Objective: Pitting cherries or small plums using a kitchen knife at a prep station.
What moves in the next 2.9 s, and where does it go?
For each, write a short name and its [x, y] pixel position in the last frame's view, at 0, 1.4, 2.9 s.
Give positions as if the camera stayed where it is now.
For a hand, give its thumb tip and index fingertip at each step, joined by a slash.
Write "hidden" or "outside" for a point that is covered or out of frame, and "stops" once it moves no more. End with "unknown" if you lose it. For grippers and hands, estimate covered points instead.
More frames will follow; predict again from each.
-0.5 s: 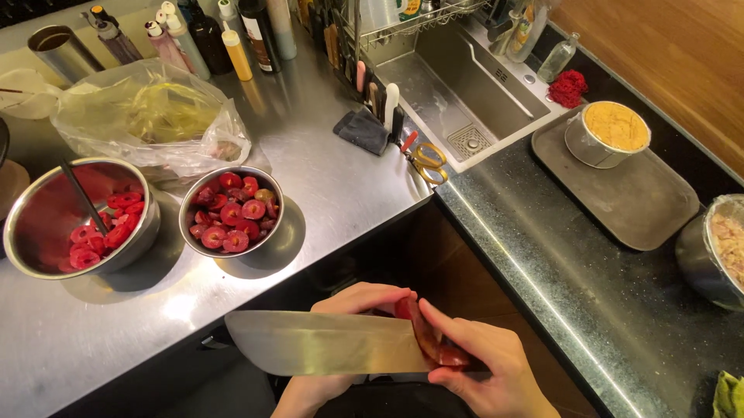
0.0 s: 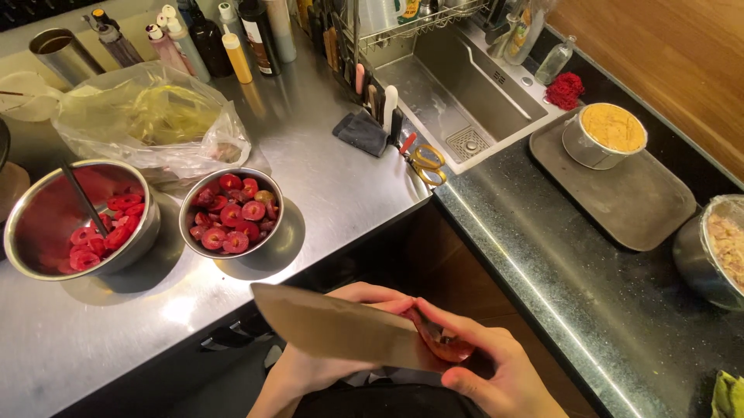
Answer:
large kitchen knife with reddish-brown handle: [358, 332] [353, 322] [366, 280]
left hand: [393, 356]/[406, 302] [399, 358]/[396, 304] [401, 317]/[406, 278]
right hand: [445, 383]/[428, 311] [439, 374]/[423, 308] [433, 337]/[427, 292]

